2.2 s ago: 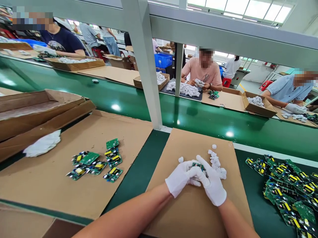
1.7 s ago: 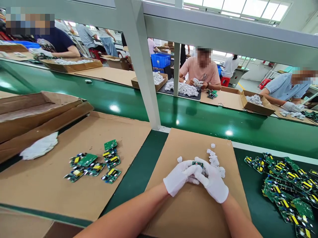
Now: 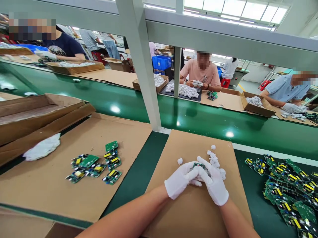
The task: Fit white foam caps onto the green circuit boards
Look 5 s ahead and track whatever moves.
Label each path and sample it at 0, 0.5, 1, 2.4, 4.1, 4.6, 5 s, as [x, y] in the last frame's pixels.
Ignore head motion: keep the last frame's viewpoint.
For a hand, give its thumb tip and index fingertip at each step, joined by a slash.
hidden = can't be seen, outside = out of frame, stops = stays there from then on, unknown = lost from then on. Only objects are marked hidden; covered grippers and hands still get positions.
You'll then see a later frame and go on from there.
green circuit board: [199, 167] [200, 167] [198, 168] [199, 167] [171, 124] stops
white foam cap: hidden [200, 171] [198, 171] [199, 170] [170, 122] stops
green circuit board: [112, 146] [112, 146] [112, 146] [112, 146] [112, 146] [112, 146] [134, 149]
left hand: [201, 168]/[205, 173] [200, 167]/[204, 172] [203, 172]/[204, 172] [199, 166]/[200, 173] [211, 171]/[211, 153] [198, 183]/[197, 161] [122, 141]/[121, 137]
right hand: [199, 167]/[196, 158] [196, 172]/[196, 160] [202, 166]/[196, 162] [196, 174]/[196, 159] unknown

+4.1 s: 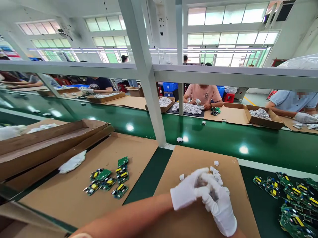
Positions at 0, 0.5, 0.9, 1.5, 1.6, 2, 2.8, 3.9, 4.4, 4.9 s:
green circuit board: [123, 161] [123, 161] [140, 164] [173, 169] [185, 175] [186, 179] [178, 206] [182, 168] [184, 170] [189, 175]
white foam cap: [182, 177] [182, 177] [182, 177] [182, 177] [182, 177] [182, 177] hidden hidden hidden [195, 178]
left hand: [208, 186]/[209, 168] [196, 199]/[197, 176] [132, 157]/[131, 153] [171, 160]/[176, 159] [184, 167]/[188, 168] [186, 170]/[192, 166] [183, 199]/[198, 199] [182, 166]/[184, 159] [187, 170]/[188, 163] [192, 177]/[194, 172]

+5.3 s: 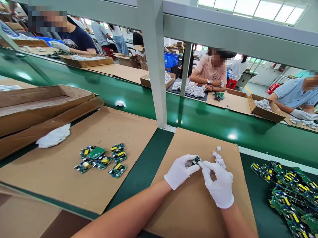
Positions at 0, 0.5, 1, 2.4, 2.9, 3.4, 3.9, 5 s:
white foam cap: [201, 164] [203, 164] [202, 164] [199, 169] [200, 170] [198, 172] [197, 170] [201, 169]
left hand: [200, 167]/[200, 157] [200, 170]/[202, 157] [199, 171]/[202, 157] [204, 168]/[204, 170] [202, 166]/[205, 171] [200, 164]/[206, 166] [204, 168]/[205, 171] [205, 168]/[206, 170]
right hand: [206, 168]/[204, 163] [205, 167]/[206, 165] [205, 167]/[207, 166] [197, 173]/[202, 154] [200, 169]/[200, 155] [199, 171]/[197, 162] [199, 173]/[203, 154] [197, 170]/[198, 157]

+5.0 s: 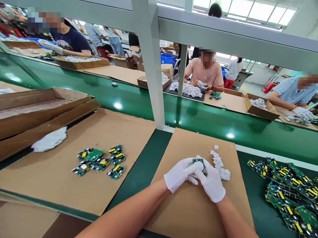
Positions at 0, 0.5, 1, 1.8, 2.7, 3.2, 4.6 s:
green circuit board: [198, 162] [200, 164] [198, 161] [200, 160] [242, 148] hidden [75, 111]
white foam cap: [198, 167] [201, 169] hidden hidden [244, 152] hidden [74, 109]
left hand: [202, 166]/[204, 168] [204, 169]/[206, 169] [200, 163]/[202, 168] [198, 162]/[204, 167] [199, 148]/[197, 147] [192, 127]/[189, 121] [147, 148]/[149, 141]
right hand: [195, 168]/[196, 156] [203, 164]/[196, 158] [199, 164]/[194, 158] [201, 164]/[197, 154] [204, 160]/[202, 150] [195, 168]/[192, 157] [192, 169]/[191, 160]

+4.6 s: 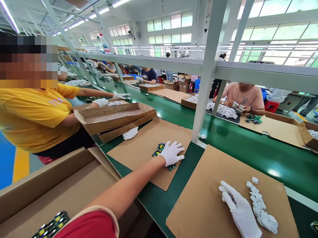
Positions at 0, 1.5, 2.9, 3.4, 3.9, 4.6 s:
green circuit board: [166, 158] [166, 158] [166, 158] [163, 162] [218, 175] [226, 179]
left hand: [184, 157]/[185, 150] [100, 160]/[79, 153] [128, 149]/[129, 143] [162, 168]/[165, 160] [221, 173]/[218, 171] [228, 175]/[229, 175]

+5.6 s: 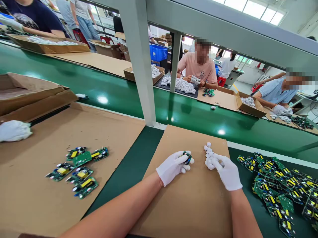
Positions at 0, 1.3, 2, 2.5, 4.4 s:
green circuit board: [187, 157] [194, 167] [192, 164] [191, 168] [180, 152]
left hand: [189, 155]/[191, 154] [199, 168]/[199, 166] [197, 168]/[201, 166] [196, 174]/[203, 167] [180, 149]/[183, 145]

